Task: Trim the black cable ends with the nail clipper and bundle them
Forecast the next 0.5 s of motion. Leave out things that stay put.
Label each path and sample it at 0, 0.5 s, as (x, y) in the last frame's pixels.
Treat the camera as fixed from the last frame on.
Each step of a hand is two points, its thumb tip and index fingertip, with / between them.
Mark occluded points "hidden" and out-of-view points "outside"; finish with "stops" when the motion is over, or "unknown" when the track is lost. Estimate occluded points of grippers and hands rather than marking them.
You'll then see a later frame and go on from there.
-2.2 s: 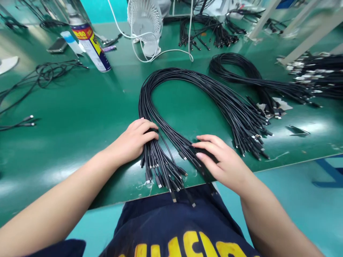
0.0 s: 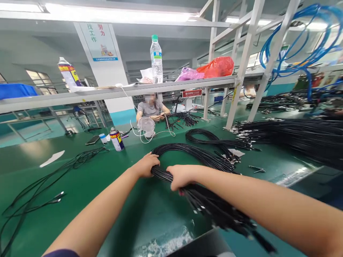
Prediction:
large bundle of black cables: (180, 148) (177, 156)
left hand: (152, 173)/(159, 169) (147, 185)/(150, 183)
right hand: (167, 184)/(167, 178) (209, 202)/(202, 195)

